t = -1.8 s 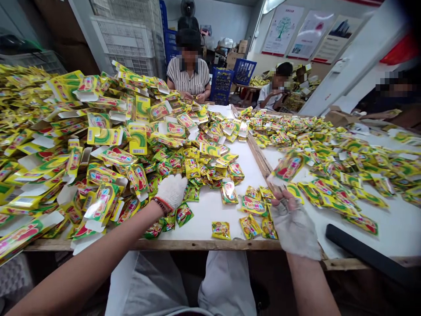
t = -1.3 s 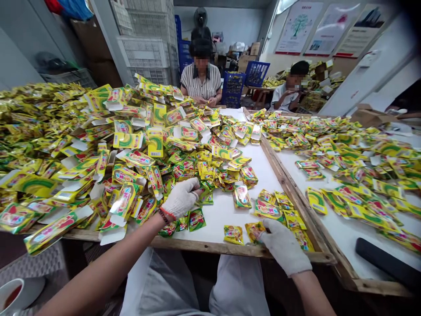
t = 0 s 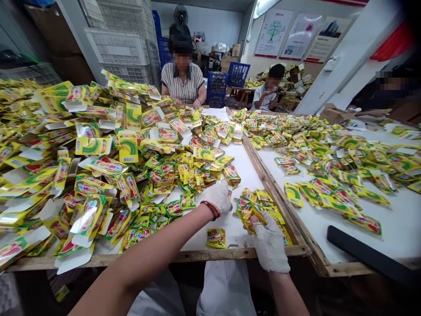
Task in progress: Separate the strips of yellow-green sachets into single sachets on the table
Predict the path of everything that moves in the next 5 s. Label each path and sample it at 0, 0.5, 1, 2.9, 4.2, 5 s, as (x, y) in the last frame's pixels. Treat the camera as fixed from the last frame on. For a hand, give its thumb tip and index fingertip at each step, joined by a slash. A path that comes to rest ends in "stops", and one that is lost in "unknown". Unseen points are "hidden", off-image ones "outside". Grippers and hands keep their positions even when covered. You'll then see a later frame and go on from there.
yellow-green watermelon carton: (224, 190) (208, 225) (213, 226) (291, 195) stops
bunch of yellow-green sachets: (255, 219) (231, 221) (225, 223) hidden hidden hidden
bunch of yellow-green sachets: hidden hidden hidden (207, 219) (221, 222) (201, 233)
left hand: (232, 206)/(225, 187) (206, 237)/(207, 216) (206, 238)/(209, 217) (201, 218)/(202, 212) (207, 231)/(204, 219) (194, 232)/(195, 229)
right hand: (252, 217)/(254, 208) (232, 219)/(230, 212) (225, 221)/(222, 215) (253, 196)/(253, 192) (221, 219)/(226, 226) (195, 229)/(201, 220)

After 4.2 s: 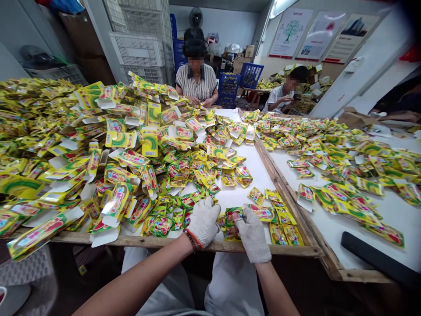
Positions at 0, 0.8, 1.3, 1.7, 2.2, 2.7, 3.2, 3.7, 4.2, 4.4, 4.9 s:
yellow-green watermelon carton: (117, 202) (117, 202) (122, 191) (185, 208) (198, 222) (201, 224) (203, 223) (208, 225) (210, 229) (207, 232) (317, 172)
bunch of yellow-green sachets: (233, 217) (215, 224) (207, 220) (208, 222) (224, 216) (217, 220) (218, 219) hidden hidden hidden hidden
left hand: (218, 224)/(216, 213) (210, 222)/(209, 220) (130, 200)/(107, 178) (186, 219)/(173, 189) (199, 231)/(193, 213) (197, 234)/(199, 215) (198, 234)/(201, 212) (198, 237)/(204, 214) (210, 235)/(208, 215) (207, 228)/(203, 227) (197, 194)/(196, 189)
right hand: (234, 213)/(238, 220) (210, 220)/(214, 213) (201, 219)/(202, 221) (201, 221)/(202, 214) (222, 211)/(222, 212) (214, 217)/(216, 208) (217, 221)/(216, 214) (218, 226)/(216, 234) (213, 229)/(217, 246) (214, 227)/(218, 239) (255, 197)/(251, 195)

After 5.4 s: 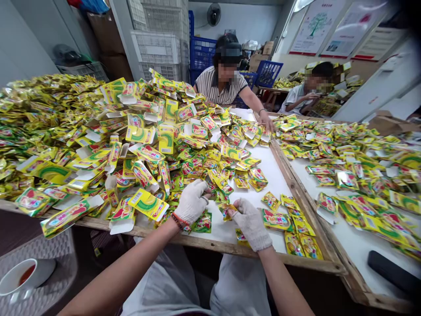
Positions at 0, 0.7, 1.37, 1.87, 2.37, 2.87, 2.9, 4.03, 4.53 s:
yellow-green watermelon carton: (148, 205) (148, 205) (148, 205) (133, 196) (151, 204) (203, 221) (203, 221) (216, 223) (217, 226)
bunch of yellow-green sachets: (228, 212) (227, 219) (224, 220) (222, 223) (220, 225) (232, 219) (232, 219) hidden hidden
left hand: (209, 195)/(210, 194) (219, 210)/(219, 206) (222, 216)/(221, 215) (149, 213)/(160, 206) (141, 208)/(154, 194) (194, 230)/(203, 207) (194, 230)/(203, 207) (205, 230)/(215, 209) (217, 223)/(212, 220)
right hand: (229, 209)/(233, 209) (233, 216)/(235, 220) (224, 220)/(227, 213) unknown

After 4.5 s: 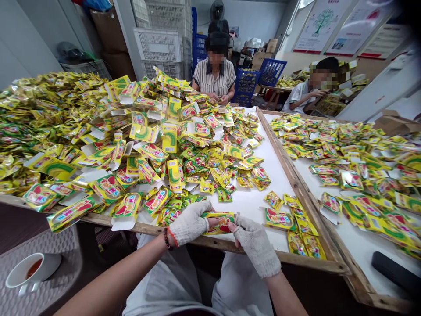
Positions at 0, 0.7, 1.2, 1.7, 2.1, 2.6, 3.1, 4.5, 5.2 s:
yellow-green watermelon carton: (176, 175) (176, 175) (176, 175) (176, 175) (176, 175) (174, 169) (195, 211) (217, 224) (220, 224)
bunch of yellow-green sachets: hidden (221, 194) (223, 196) (222, 208) (223, 210) (227, 213) (227, 209) hidden hidden
left hand: (220, 220)/(215, 217) (208, 188)/(209, 182) (209, 186)/(208, 184) (215, 203)/(209, 202) (219, 211)/(212, 213) (183, 178)/(187, 177) (189, 223)/(190, 203) (203, 233)/(214, 212) (225, 216)/(220, 217)
right hand: (229, 221)/(233, 237) (219, 200)/(225, 193) (225, 202)/(226, 196) (228, 204)/(227, 209) (221, 210)/(220, 204) (227, 210)/(225, 211) (229, 205)/(225, 203) (224, 223)/(223, 231) (231, 221)/(234, 226)

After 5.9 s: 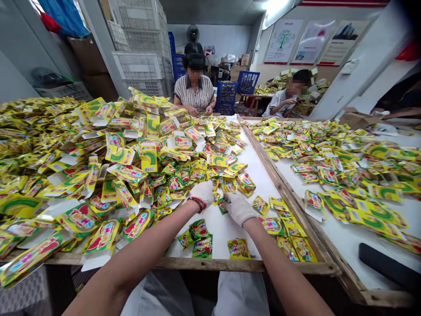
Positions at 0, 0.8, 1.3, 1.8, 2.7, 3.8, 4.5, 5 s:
yellow-green watermelon carton: (137, 225) (137, 225) (134, 225) (156, 231) (196, 241) (205, 241) hidden hidden
bunch of yellow-green sachets: (224, 205) (209, 223) (202, 233) (190, 243) (214, 241) hidden hidden hidden
left hand: (213, 196)/(212, 189) (200, 216)/(202, 212) (164, 226)/(158, 215) unknown
right hand: (224, 204)/(223, 199) (212, 220)/(211, 214) (205, 230)/(204, 225) (192, 247)/(189, 241) (212, 234)/(212, 233) (212, 239)/(213, 245) (204, 195)/(200, 189) (213, 198)/(209, 198)

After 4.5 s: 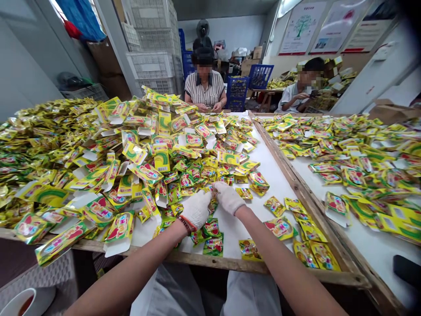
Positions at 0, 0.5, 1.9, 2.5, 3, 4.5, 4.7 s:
yellow-green watermelon carton: (150, 203) (150, 203) (170, 220) (191, 229) (200, 239) (212, 238) (219, 230)
bunch of yellow-green sachets: (212, 198) (212, 201) (213, 234) (232, 232) (219, 235) hidden hidden
left hand: (206, 204)/(209, 198) (211, 210)/(208, 208) (178, 223)/(182, 216) (198, 229)/(195, 221) (191, 250)/(199, 224) (216, 241)/(215, 235) (206, 227)/(206, 222)
right hand: (215, 192)/(211, 186) (224, 196)/(220, 195) (209, 234)/(208, 220) (228, 224)/(229, 221) (216, 222)/(217, 224) (219, 240)/(225, 250) (236, 228)/(240, 236)

